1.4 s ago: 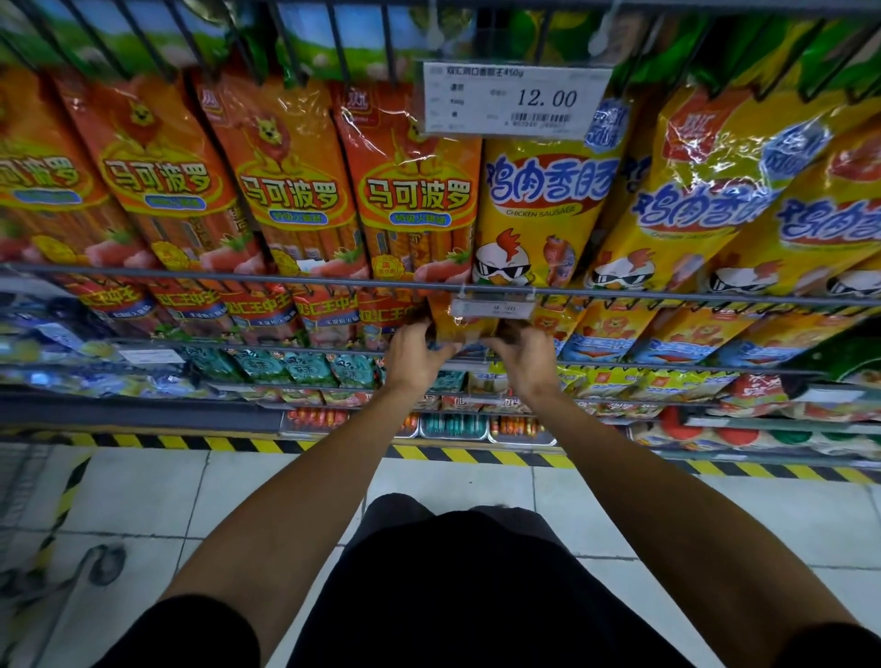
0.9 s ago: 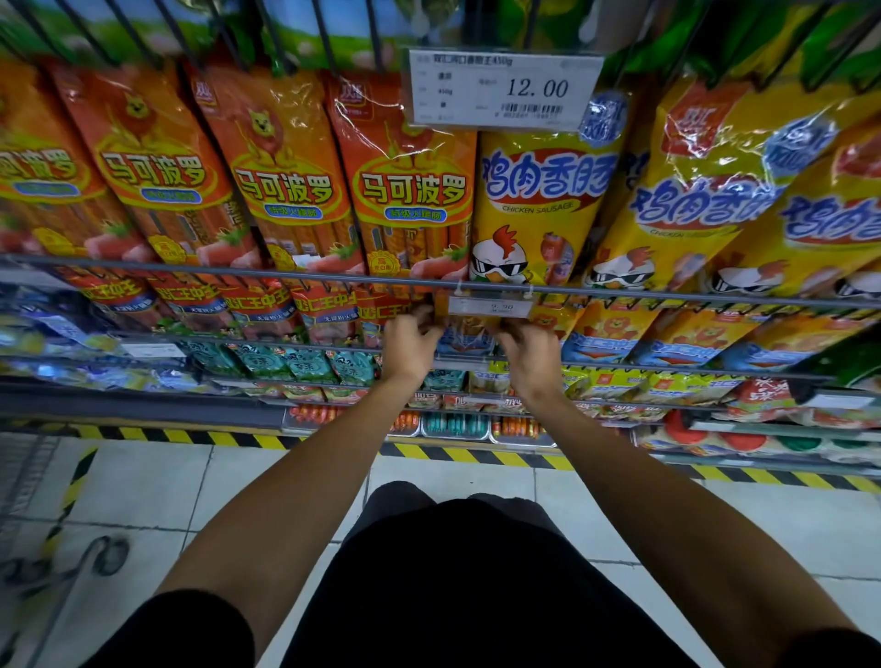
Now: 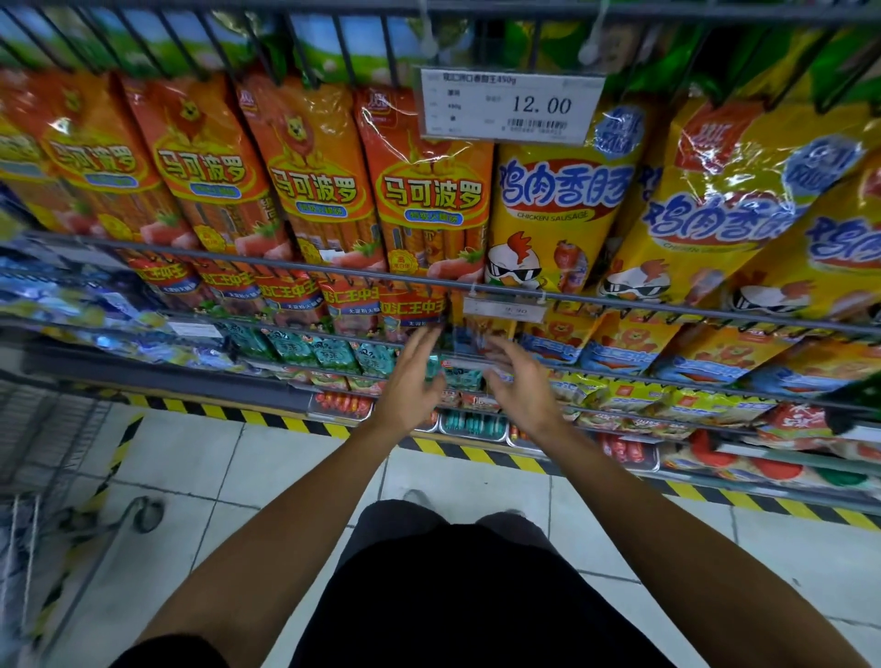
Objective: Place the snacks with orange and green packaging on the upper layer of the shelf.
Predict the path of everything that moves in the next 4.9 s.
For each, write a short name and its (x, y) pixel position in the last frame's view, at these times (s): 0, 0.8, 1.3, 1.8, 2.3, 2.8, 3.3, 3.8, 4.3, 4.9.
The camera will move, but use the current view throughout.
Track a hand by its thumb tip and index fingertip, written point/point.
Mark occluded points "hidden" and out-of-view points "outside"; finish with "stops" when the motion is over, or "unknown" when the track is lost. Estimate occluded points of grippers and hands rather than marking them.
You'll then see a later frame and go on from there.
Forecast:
left hand: (442, 370)/(439, 327) (391, 347)/(386, 309) (388, 350)/(390, 317) (353, 339)/(354, 309) (332, 336)/(322, 290) (321, 333)/(321, 291) (320, 332)/(320, 295) (311, 339)/(320, 304) (299, 345)/(302, 303) (272, 350)/(280, 303)
right hand: (485, 372)/(486, 338) (405, 336)/(433, 316) (413, 341)/(430, 317) (423, 348)/(434, 330) (339, 339)/(372, 310) (374, 319)/(378, 324) (369, 308)/(375, 311) (379, 332)/(384, 316) (363, 338)/(375, 311) (365, 351)/(374, 316)

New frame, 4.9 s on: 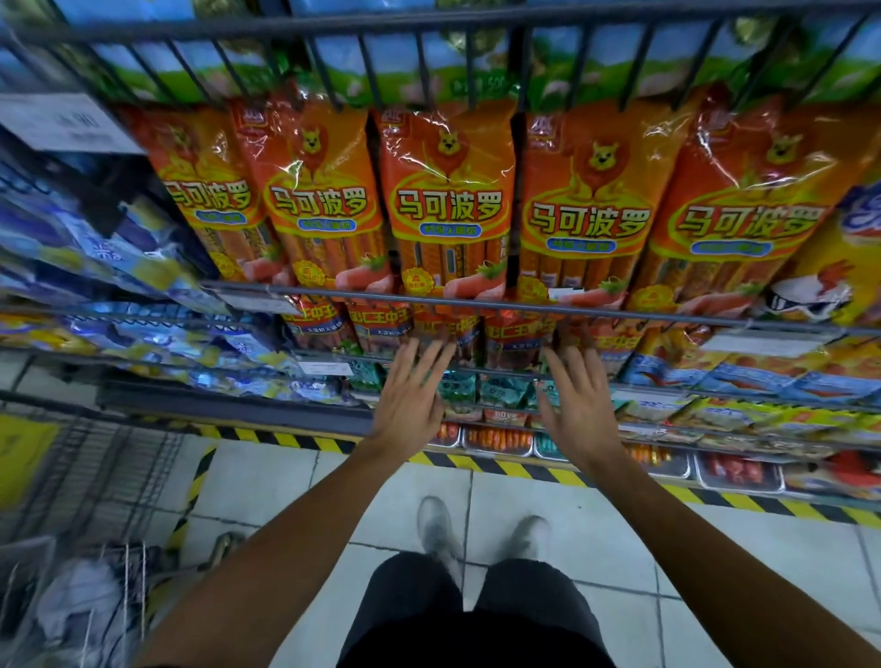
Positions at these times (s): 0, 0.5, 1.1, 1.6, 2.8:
left hand: (437, 392)/(447, 341) (428, 384)/(430, 339) (345, 379)/(343, 337) (363, 366)/(348, 323) (436, 381)/(449, 334)
right hand: (542, 390)/(550, 350) (501, 406)/(506, 356) (412, 387)/(410, 342) (362, 371)/(406, 328) (511, 390)/(519, 342)

